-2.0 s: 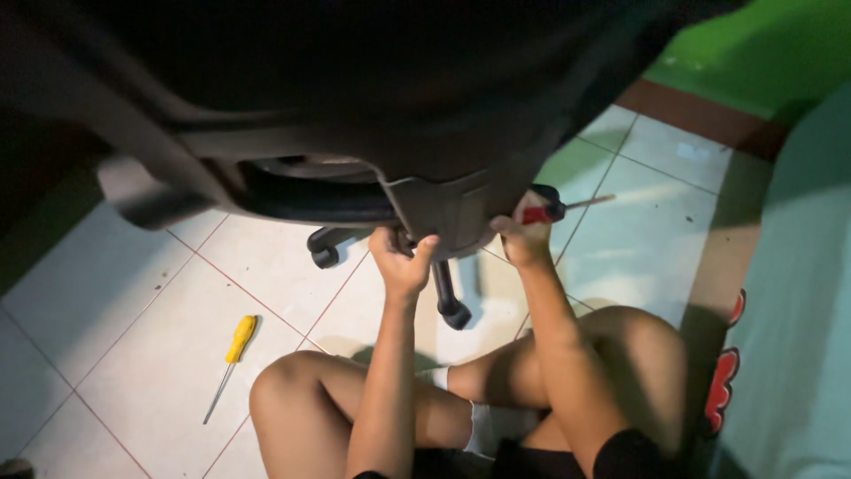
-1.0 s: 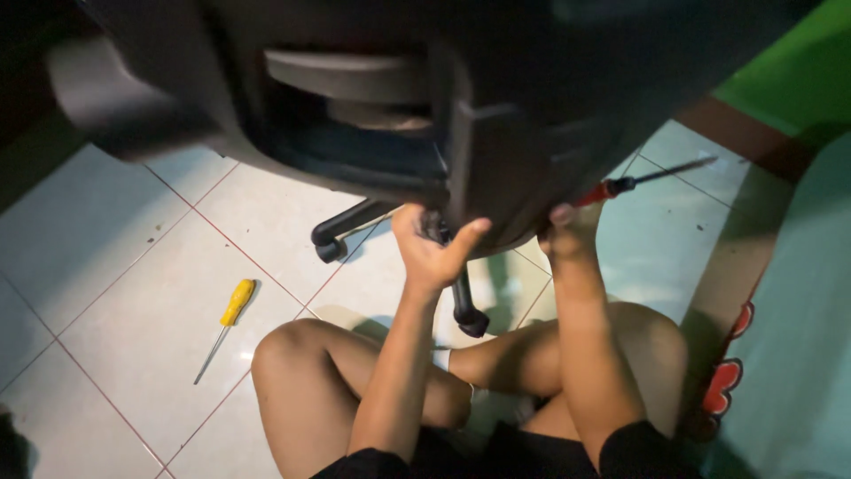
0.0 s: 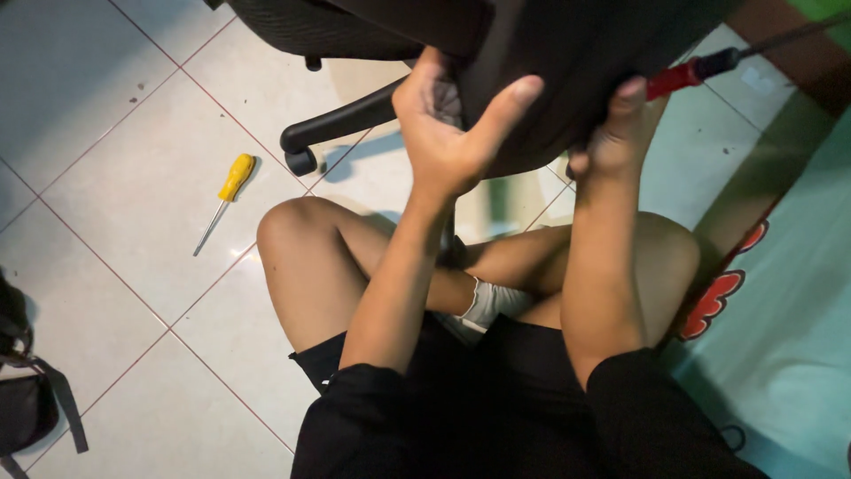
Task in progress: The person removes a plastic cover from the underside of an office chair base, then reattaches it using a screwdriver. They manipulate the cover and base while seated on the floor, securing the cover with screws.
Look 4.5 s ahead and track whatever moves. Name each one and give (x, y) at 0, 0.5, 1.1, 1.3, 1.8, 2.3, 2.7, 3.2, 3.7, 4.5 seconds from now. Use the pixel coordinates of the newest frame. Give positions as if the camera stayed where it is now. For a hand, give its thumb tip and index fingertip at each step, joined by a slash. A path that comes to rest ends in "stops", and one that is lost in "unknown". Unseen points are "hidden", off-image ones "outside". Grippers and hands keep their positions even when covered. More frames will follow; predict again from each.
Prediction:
black office chair: (519, 67) (529, 26) outside outside outside outside outside outside outside outside
red-handled screwdriver: (711, 65) (703, 79) outside outside outside outside outside outside outside outside
left hand: (528, 84)/(495, 34) (517, 117)/(482, 73) outside outside outside outside outside outside outside outside
right hand: (628, 96)/(641, 21) (621, 108)/(610, 40) outside outside outside outside outside outside outside outside

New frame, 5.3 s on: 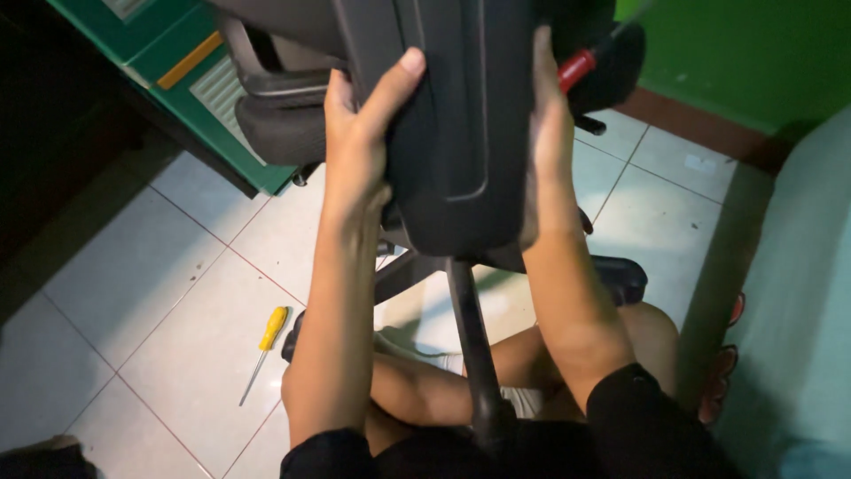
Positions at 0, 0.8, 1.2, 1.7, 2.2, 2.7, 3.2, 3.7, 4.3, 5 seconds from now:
black office chair: (445, 113) (437, 63) (432, 54) (418, 63) (425, 61) (419, 70) (390, 80) (404, 89) (406, 88) (412, 88)
red-handled screwdriver: (596, 53) (585, 50) (587, 49) (582, 27) (589, 33) (593, 54) (546, 137) (529, 136) (531, 134) (531, 148)
left hand: (409, 59)/(394, 38) (400, 69)/(410, 42) (397, 71)/(413, 53) (381, 75)/(399, 50) (393, 73)/(400, 49) (377, 73)/(397, 54) (337, 80)/(355, 53) (346, 82)/(363, 56) (353, 84)/(375, 63) (366, 93)/(383, 69)
right hand: (551, 49)/(514, 24) (509, 85)/(495, 83) (511, 80)/(487, 60) (514, 56)/(502, 71) (541, 29)/(492, 29) (545, 55)/(515, 45) (546, 169)/(546, 159) (534, 160)/(529, 143) (545, 151)/(536, 154) (550, 156)/(523, 174)

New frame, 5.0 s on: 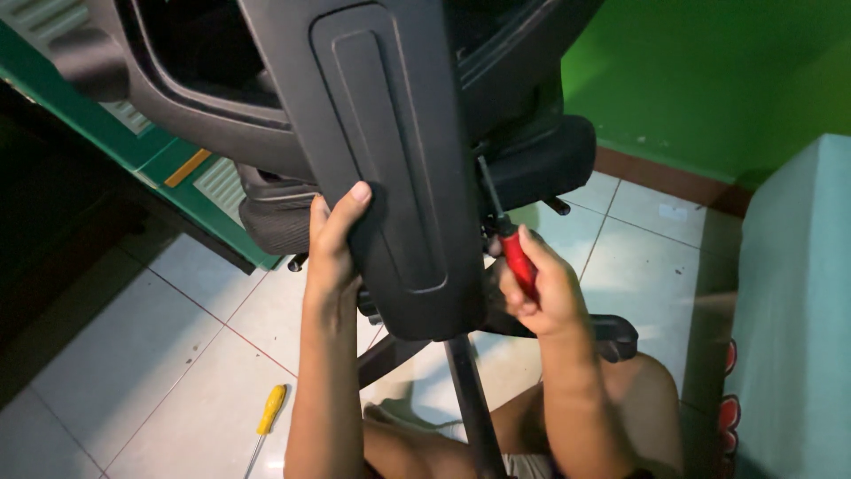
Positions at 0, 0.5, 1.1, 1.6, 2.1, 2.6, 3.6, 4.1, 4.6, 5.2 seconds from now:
red-handled screwdriver: (505, 228) (564, 209) (559, 171) (550, 185) (548, 175) (550, 177) (546, 177) (551, 159) (545, 156) (558, 161)
left hand: (359, 191)/(373, 167) (362, 191)/(377, 168) (376, 200)/(375, 164) (376, 204)/(378, 170) (376, 203)/(376, 172) (373, 202)/(381, 174) (375, 195)/(378, 169) (378, 194)/(381, 164) (367, 198)/(379, 165) (376, 195)/(384, 163)
right hand: (522, 234)/(500, 250) (512, 216)/(514, 206) (494, 169)/(502, 141) (498, 192)/(496, 164) (493, 180)/(495, 155) (492, 176)/(493, 166) (494, 170)/(489, 164) (496, 164)/(500, 142) (499, 166)/(483, 156) (510, 175)/(495, 156)

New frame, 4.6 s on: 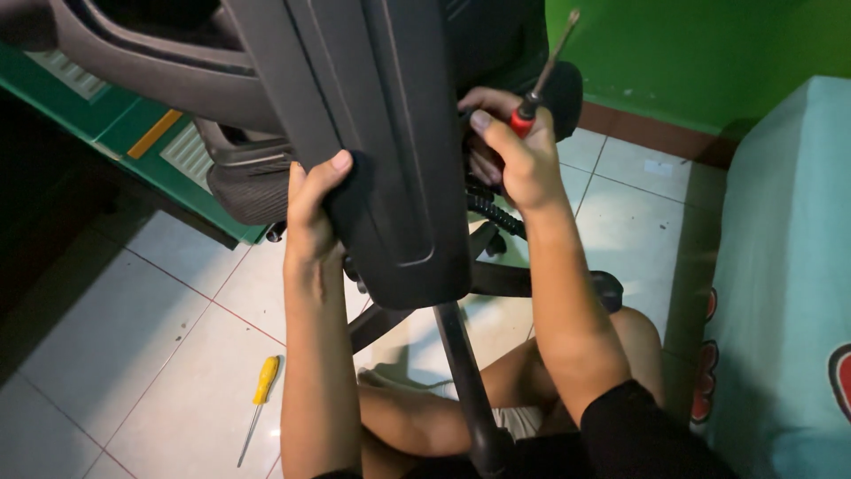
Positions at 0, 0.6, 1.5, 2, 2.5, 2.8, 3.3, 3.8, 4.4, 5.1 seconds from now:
red-handled screwdriver: (529, 106) (543, 112) (522, 123) (495, 192) (499, 185) (500, 184) (499, 183) (504, 174) (502, 173) (558, 115)
right hand: (481, 120)/(463, 110) (493, 130)/(476, 110) (494, 139)/(487, 136) (508, 198)/(494, 196) (507, 197)/(497, 188) (507, 196)/(498, 190) (506, 196)/(497, 190) (504, 193)/(507, 174) (518, 188)/(507, 173) (505, 131)/(497, 116)

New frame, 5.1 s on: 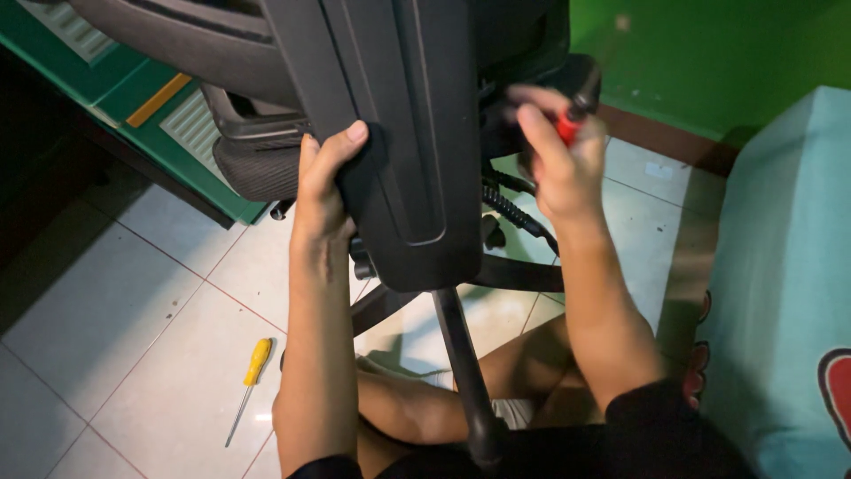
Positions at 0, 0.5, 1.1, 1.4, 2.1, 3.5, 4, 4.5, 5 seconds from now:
black office chair: (402, 133) (404, 134) (406, 137) (408, 140) (411, 143) (418, 134) (414, 133) (416, 133) (421, 125)
red-handled screwdriver: (580, 109) (537, 43) (521, 43) (534, 38) (513, 45) (528, 56) (543, 109) (535, 121) (553, 153)
left hand: (357, 133)/(373, 110) (361, 136)/(380, 113) (362, 142)/(374, 110) (362, 139)/(373, 109) (365, 143)/(376, 109) (377, 139)/(379, 99) (371, 139)/(373, 100) (373, 137)/(374, 96) (395, 126)/(391, 95)
right hand: (525, 123)/(517, 107) (507, 84)/(498, 93) (495, 89)/(491, 92) (507, 86)/(498, 92) (496, 90)/(505, 93) (504, 94)/(502, 90) (514, 115)/(500, 91) (505, 115)/(502, 86) (518, 161)/(525, 130)

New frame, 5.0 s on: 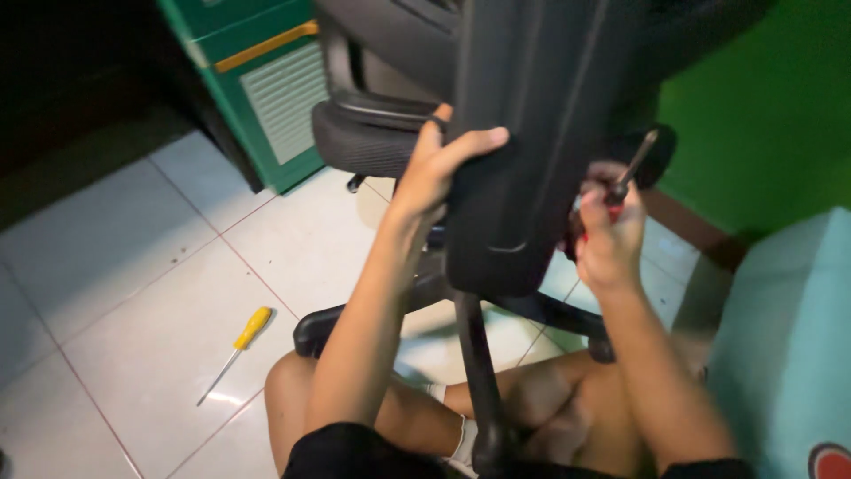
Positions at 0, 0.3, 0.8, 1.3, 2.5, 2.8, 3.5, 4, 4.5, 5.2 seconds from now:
black office chair: (512, 140) (524, 141) (520, 154) (523, 149) (533, 134) (539, 139) (538, 139) (529, 138) (531, 143) (534, 132)
red-handled screwdriver: (617, 193) (617, 204) (619, 214) (624, 212) (633, 211) (639, 220) (641, 218) (635, 216) (634, 222) (635, 202)
left hand: (493, 134)/(488, 108) (487, 136)/(473, 95) (427, 126)/(446, 119) (450, 143)/(449, 120) (454, 155)/(451, 132) (467, 164)/(483, 150) (463, 145)/(467, 122) (452, 141)/(453, 130) (456, 146)/(449, 135) (481, 158)/(493, 130)
right hand: (584, 193)/(593, 168) (572, 204)/(576, 173) (578, 216)/(570, 182) (580, 207)/(574, 180) (586, 204)/(580, 182) (593, 206)/(588, 173) (592, 210)/(584, 175) (585, 210)/(574, 184) (582, 216)/(572, 195) (589, 197)/(576, 169)

